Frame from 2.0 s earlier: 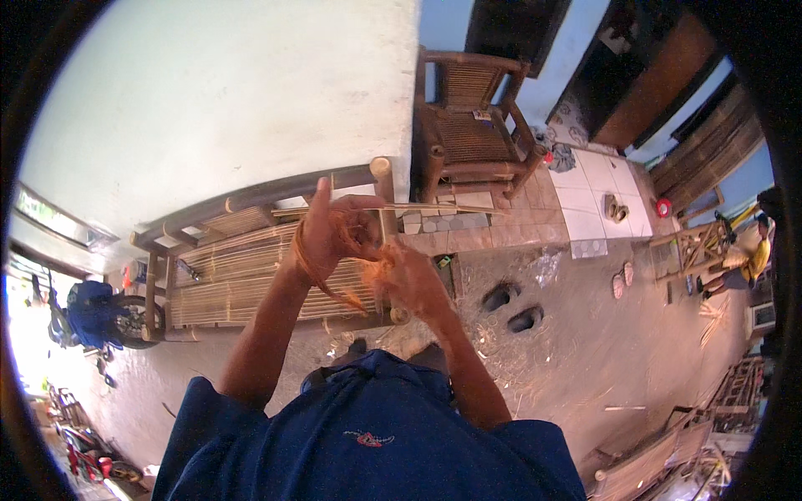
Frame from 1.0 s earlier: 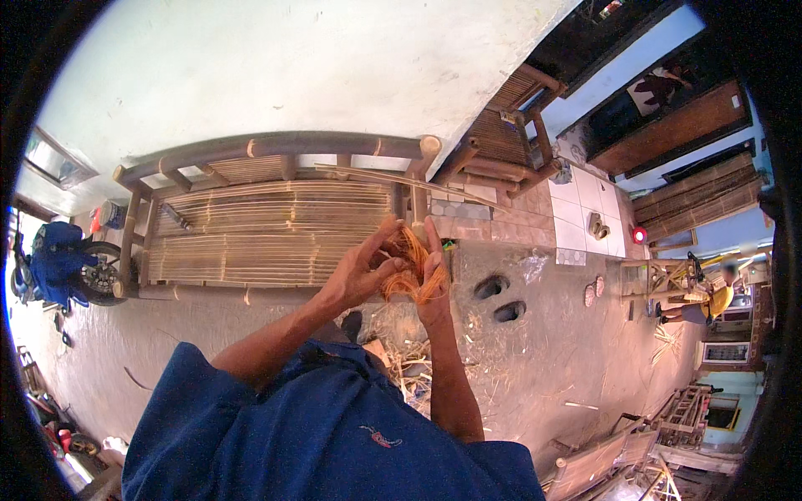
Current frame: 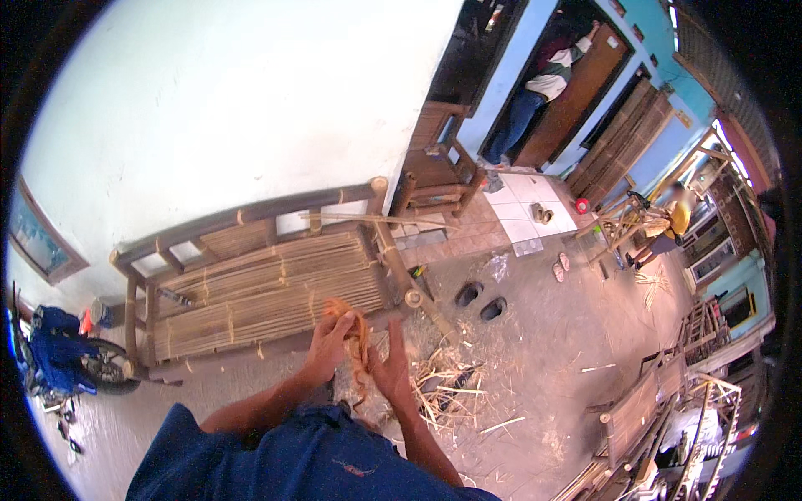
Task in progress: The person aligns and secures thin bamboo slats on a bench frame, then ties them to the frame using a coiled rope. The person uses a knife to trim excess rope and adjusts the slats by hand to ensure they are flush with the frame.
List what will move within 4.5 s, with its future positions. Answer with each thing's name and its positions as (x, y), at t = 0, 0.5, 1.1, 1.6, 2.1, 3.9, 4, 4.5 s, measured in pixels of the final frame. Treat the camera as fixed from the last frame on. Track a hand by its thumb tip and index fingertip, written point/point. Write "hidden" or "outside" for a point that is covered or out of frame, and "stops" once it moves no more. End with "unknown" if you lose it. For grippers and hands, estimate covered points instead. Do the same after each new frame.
bundle of orange rope: (352, 333) (300, 318) (174, 305) (157, 280) (194, 311) (194, 315) (187, 320) (173, 324)
left hand: (351, 314)/(363, 318) (293, 311)/(310, 312) (174, 287)/(191, 287) (160, 281)/(176, 294) (179, 298)/(197, 307) (182, 299)/(194, 303) (173, 301)/(187, 302) (159, 303)/(167, 303)
right hand: (367, 345)/(390, 319) (323, 340)/(306, 342) (249, 332)/(252, 325) (185, 313)/(193, 295) (204, 299)/(205, 305) (203, 342)/(212, 340) (198, 345)/(206, 342) (195, 356)/(204, 352)

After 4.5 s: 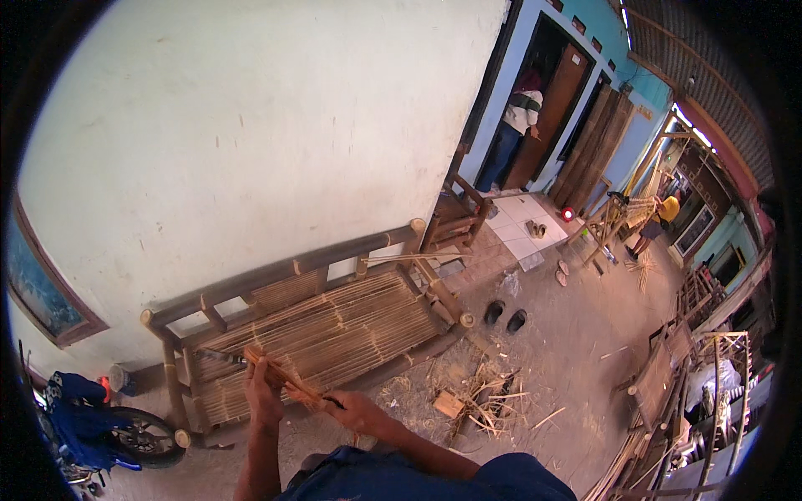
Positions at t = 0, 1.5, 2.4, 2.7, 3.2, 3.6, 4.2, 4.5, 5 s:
bundle of orange rope: (282, 378) (183, 394) (255, 400) (249, 399) (250, 389) (286, 387) (383, 348) (381, 348) (376, 352)
dark-bladed machete: hidden hidden hidden hidden hidden (496, 406) (496, 406) (499, 411) (483, 420)
left hand: (261, 359)/(267, 358) (124, 401)/(117, 400) (267, 397)/(263, 394) (261, 405)/(253, 399) (260, 392)/(253, 385) (292, 377)/(285, 369) (390, 356)/(389, 352) stops
right hand: (321, 405)/(322, 400) (319, 372)/(317, 372) (327, 388)/(330, 373) (321, 385)/(324, 372) (362, 387)/(365, 379) (453, 422)/(463, 424) (476, 427)/(482, 425) (480, 430)/(488, 428) (471, 429)/(473, 432)

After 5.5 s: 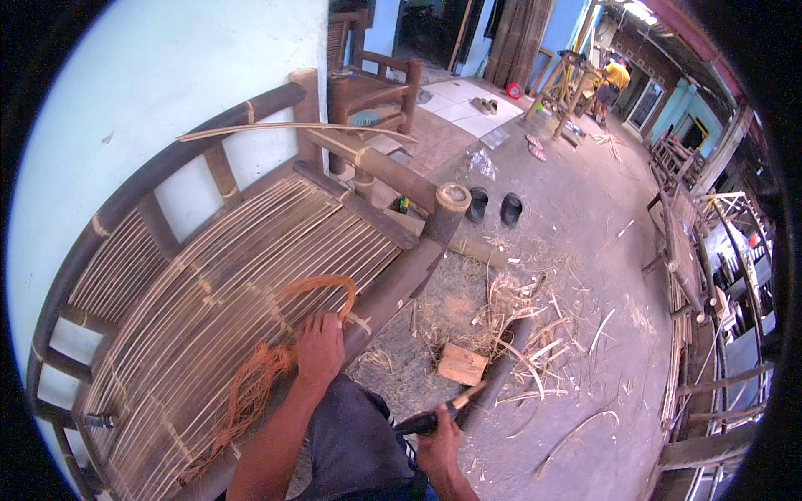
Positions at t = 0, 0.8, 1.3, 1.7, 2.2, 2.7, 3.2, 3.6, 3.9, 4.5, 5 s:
bundle of orange rope: (278, 351) (181, 443) (214, 431) (186, 442) (197, 468) (211, 469) (208, 472) outside outside outside outside
dark-bladed machete: (432, 417) (419, 346) (397, 358) stops
single thin orange rope strand: hidden hidden hidden hidden hidden hidden hidden (233, 484) (375, 341) (217, 490) outside
left hand: (338, 327)/(333, 321) (153, 444)/(154, 433) (226, 439)/(236, 432) (166, 447)/(175, 434) (184, 465)/(188, 454) (191, 469)/(195, 458) (186, 474)/(187, 462) unknown
right hand: (444, 407)/(435, 413) (399, 392)/(410, 391) (316, 405)/(315, 387) (216, 458)/(217, 449) (205, 465)/(203, 456) (215, 452)/(217, 451) (225, 456)/(228, 457) (288, 315)/(293, 318) (385, 163)/(387, 164) (213, 462)/(221, 458) (208, 498)/(214, 496)

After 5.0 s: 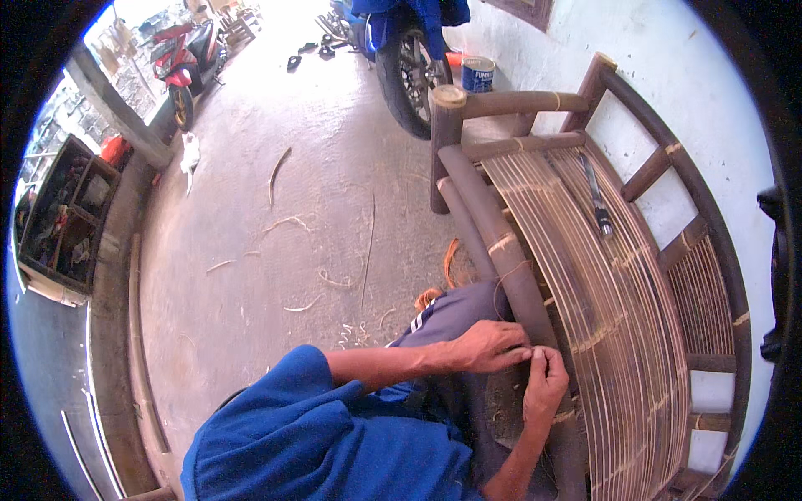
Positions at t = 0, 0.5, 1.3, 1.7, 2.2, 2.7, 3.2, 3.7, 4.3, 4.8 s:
single thin orange rope strand: (504, 307) (494, 301) (493, 296) (540, 344) (540, 346) (536, 353) (543, 398) (543, 397) (537, 391) (536, 382)
left hand: (525, 358)/(524, 347) (414, 222)/(412, 224) (370, 175)/(363, 175) (525, 323)/(539, 300) (530, 311)/(518, 312) (527, 322)/(532, 308) (537, 392)/(533, 392) (534, 388)/(528, 387) (533, 378)/(528, 375) (530, 371)/(528, 367)
right hand: (538, 349)/(533, 351) (549, 374)/(546, 374) (569, 379)/(562, 380) (555, 357)/(544, 362) (548, 386)/(537, 389) (541, 394)/(535, 394) (553, 408)/(546, 405) (553, 410)/(559, 401) (546, 406)/(538, 404) (543, 394)/(535, 399)

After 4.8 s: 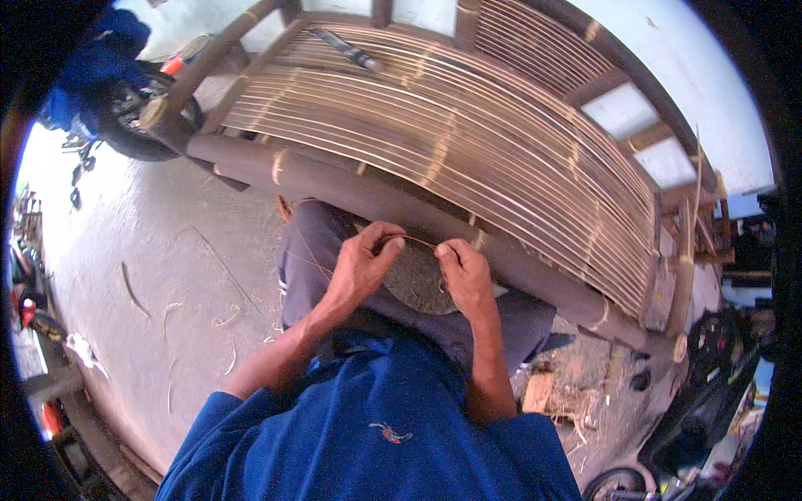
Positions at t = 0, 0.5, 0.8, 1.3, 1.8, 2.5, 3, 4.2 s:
single thin orange rope strand: (420, 242) (356, 198) (326, 186) (282, 170) (249, 148) hidden hidden hidden
left hand: (400, 240)/(399, 237) (329, 206)/(332, 206) (311, 189)/(309, 183) (262, 179)/(270, 188) (245, 142)/(238, 143) (256, 146)/(252, 146) (258, 145)/(251, 145) (281, 150)/(281, 149)
right hand: (439, 245)/(438, 254) (382, 190)/(387, 197) (333, 177)/(343, 178) (296, 160)/(304, 164) (280, 220)/(283, 211) (288, 194)/(296, 176) (295, 184)/(303, 169) (297, 189)/(302, 176)

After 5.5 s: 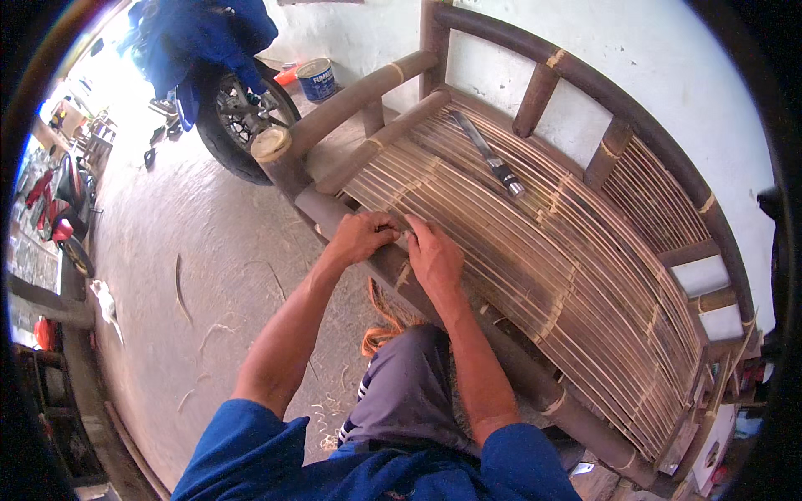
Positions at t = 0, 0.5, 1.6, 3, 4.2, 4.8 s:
single thin orange rope strand: (403, 233) (387, 231) (388, 251) (384, 261) (396, 251) (393, 252)
left hand: (395, 235)/(394, 229) (378, 227)/(375, 220) (387, 253)/(388, 260) (378, 258)/(382, 264) (390, 251)/(390, 252) (385, 255)/(384, 249)
right hand: (409, 233)/(413, 222) (403, 245)/(405, 243) (393, 249)/(392, 256) (390, 256)/(394, 253) (397, 239)/(400, 252) (400, 252)/(408, 251)

